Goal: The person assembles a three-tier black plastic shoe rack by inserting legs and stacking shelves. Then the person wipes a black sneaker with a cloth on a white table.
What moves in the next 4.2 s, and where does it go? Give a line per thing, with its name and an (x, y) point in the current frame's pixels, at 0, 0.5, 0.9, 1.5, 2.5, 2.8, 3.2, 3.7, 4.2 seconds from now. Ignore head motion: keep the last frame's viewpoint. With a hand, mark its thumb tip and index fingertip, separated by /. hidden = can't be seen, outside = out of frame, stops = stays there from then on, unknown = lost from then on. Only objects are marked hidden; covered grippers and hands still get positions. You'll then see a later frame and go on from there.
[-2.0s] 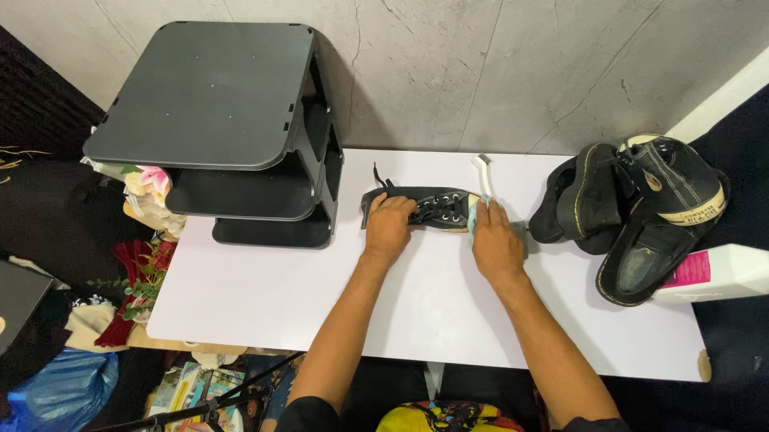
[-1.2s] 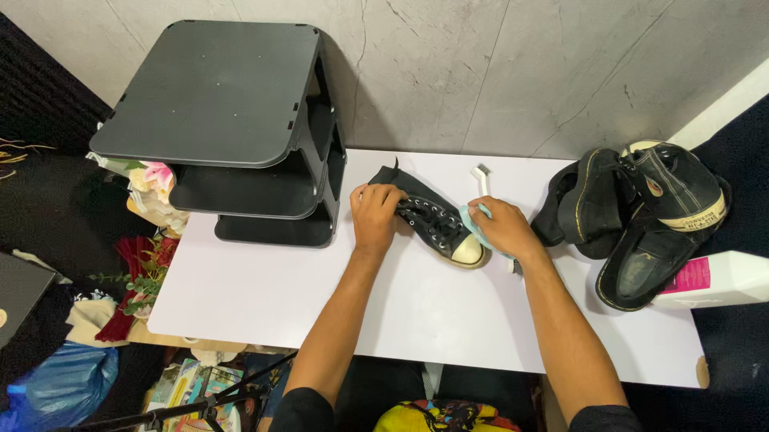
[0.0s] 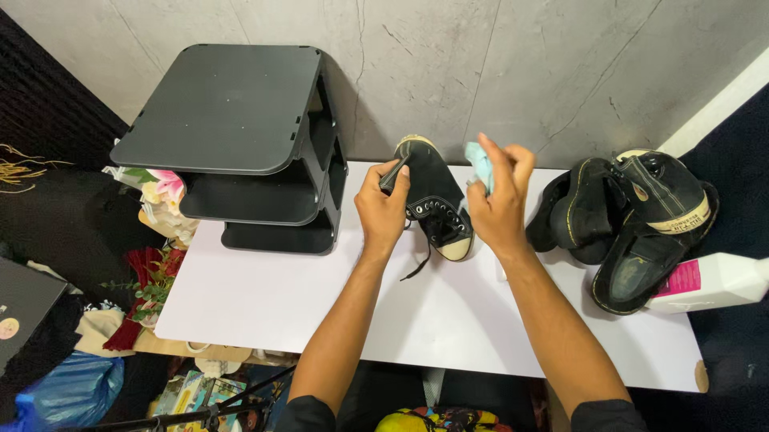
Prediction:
light blue cleaning cloth: (479, 164) (456, 193) (444, 165) (462, 205) (491, 174) (454, 152) (445, 188) (424, 165) (476, 212)
right hand: (481, 181)/(485, 140) (462, 218)/(445, 204) (465, 193)/(452, 164) (472, 223)/(462, 207) (486, 190)/(503, 167) (453, 170)/(465, 144) (465, 203)/(441, 184) (453, 180)/(426, 151) (486, 221)/(473, 201)

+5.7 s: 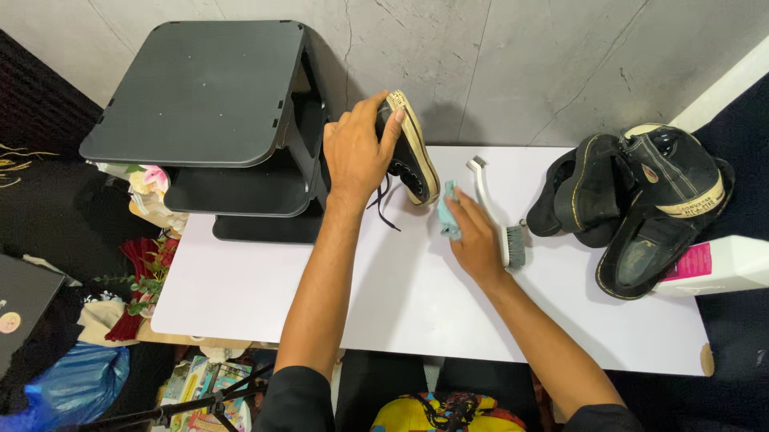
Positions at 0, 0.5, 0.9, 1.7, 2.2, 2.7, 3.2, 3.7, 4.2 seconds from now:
black high-top sneaker with white toe cap: (408, 150) (410, 168) (414, 196) (416, 217) (412, 216) (418, 202) (421, 203) (420, 201) (415, 207)
light blue cleaning cloth: (448, 212) (458, 209) (462, 206) (455, 208) (455, 205) (416, 228) (404, 233) (416, 232) (453, 208)
left hand: (403, 112)/(384, 90) (410, 179)/(380, 137) (389, 249)/(383, 207) (395, 255)/(391, 245) (391, 225)/(374, 226) (389, 222)/(384, 226) stops
right hand: (455, 229)/(447, 197) (456, 212)/(455, 198) (460, 211)/(458, 196) (450, 228)/(450, 196) (453, 221)/(450, 193) (426, 244)/(407, 227) (413, 249)/(397, 238) (422, 248)/(410, 232) (452, 228)/(448, 205)

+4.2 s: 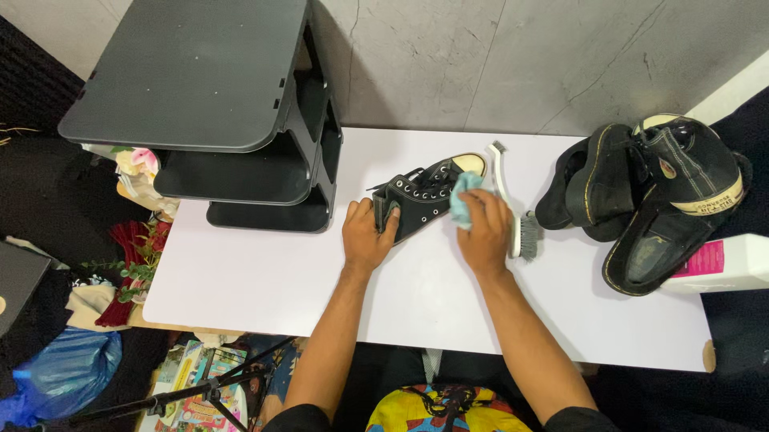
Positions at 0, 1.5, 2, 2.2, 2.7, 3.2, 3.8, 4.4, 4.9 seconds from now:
light blue cleaning cloth: (464, 198) (411, 231) (456, 202) (410, 230) (433, 215) (468, 201) (461, 201) (410, 223) (460, 200)
left hand: (398, 210)/(391, 217) (395, 209)/(389, 217) (396, 208)/(388, 217) (394, 209)/(388, 217) (396, 209)/(390, 215) (396, 208)/(389, 217) (388, 211)/(387, 212) (385, 206)/(379, 213) (381, 205)/(379, 214)
right hand: (462, 219)/(459, 195) (416, 249)/(401, 232) (455, 224)/(450, 201) (414, 248)/(401, 230) (436, 233)/(430, 211) (469, 218)/(466, 193) (465, 221)/(459, 196) (416, 242)/(401, 227) (461, 220)/(458, 196)

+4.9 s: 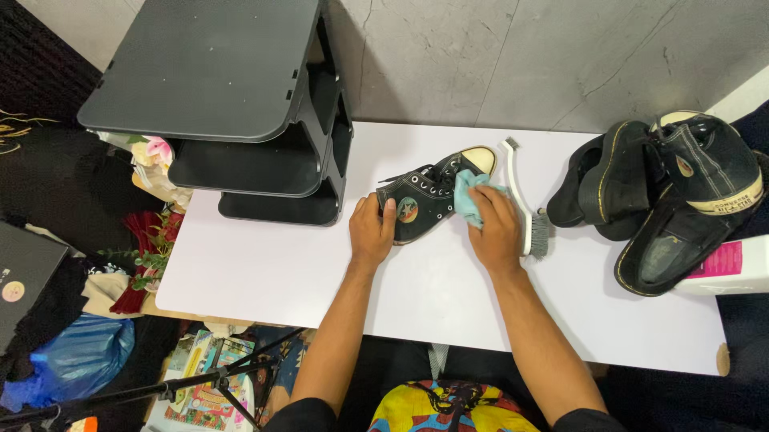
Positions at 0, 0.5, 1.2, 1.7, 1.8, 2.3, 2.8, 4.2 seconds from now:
light blue cleaning cloth: (471, 196) (462, 201) (485, 190) (454, 207) (487, 191) (447, 216) (417, 229) (487, 190)
right hand: (472, 216)/(470, 191) (466, 221)/(460, 200) (481, 217)/(479, 187) (459, 222)/(453, 201) (479, 214)/(484, 184) (453, 229)/(443, 209) (430, 247)/(415, 231) (478, 209)/(476, 186)

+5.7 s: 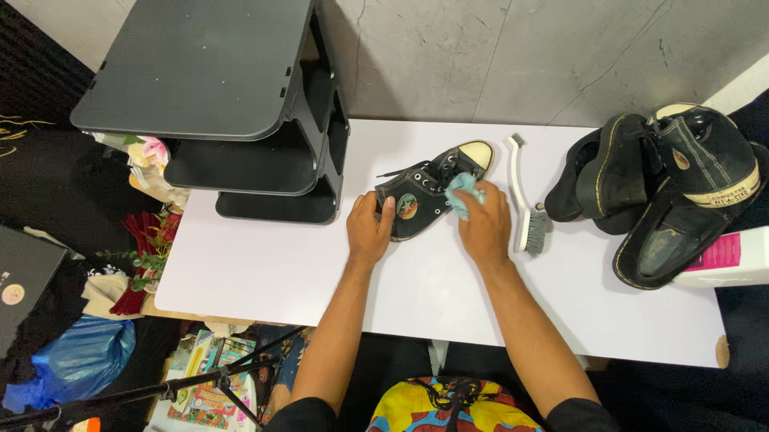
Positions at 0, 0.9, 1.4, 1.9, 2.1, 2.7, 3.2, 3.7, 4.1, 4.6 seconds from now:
light blue cleaning cloth: (463, 194) (440, 209) (425, 218) (434, 210) (421, 213) (437, 204) (414, 220) (428, 216) (490, 182) (475, 184)
right hand: (463, 211)/(456, 191) (446, 224)/(437, 205) (435, 232)/(424, 215) (445, 226)/(436, 204) (437, 228)/(419, 206) (451, 225)/(426, 200) (428, 234)/(406, 222) (442, 227)/(425, 209) (486, 209)/(489, 174) (475, 207)/(470, 180)

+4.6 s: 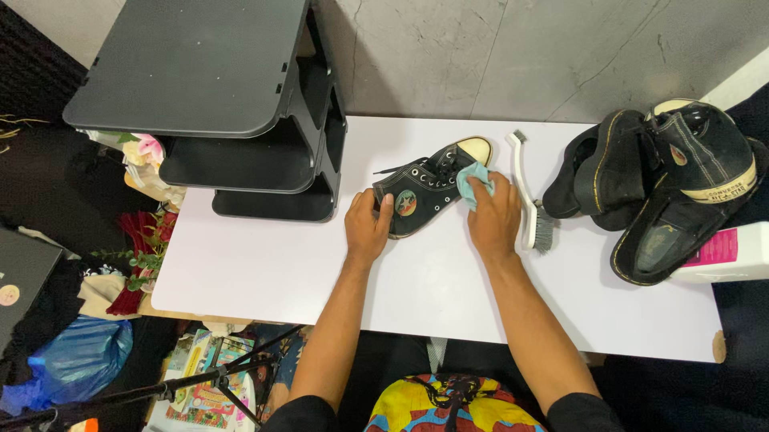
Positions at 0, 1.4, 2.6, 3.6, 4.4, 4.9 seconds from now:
black high-top sneaker with white toe cap: (427, 187) (428, 181) (425, 187) (461, 212) (414, 238) (412, 229)
light blue cleaning cloth: (473, 182) (411, 214) (477, 183) (496, 179) (433, 202) (426, 186)
left hand: (390, 195)/(384, 201) (387, 192)/(380, 208) (386, 192)/(382, 198) (441, 198)/(443, 177) (421, 167)/(407, 164) (413, 164)/(406, 166)
right hand: (473, 205)/(468, 178) (422, 225)/(405, 209) (479, 207)/(479, 173) (482, 198)/(498, 177) (445, 224)/(430, 195) (442, 201)/(427, 176)

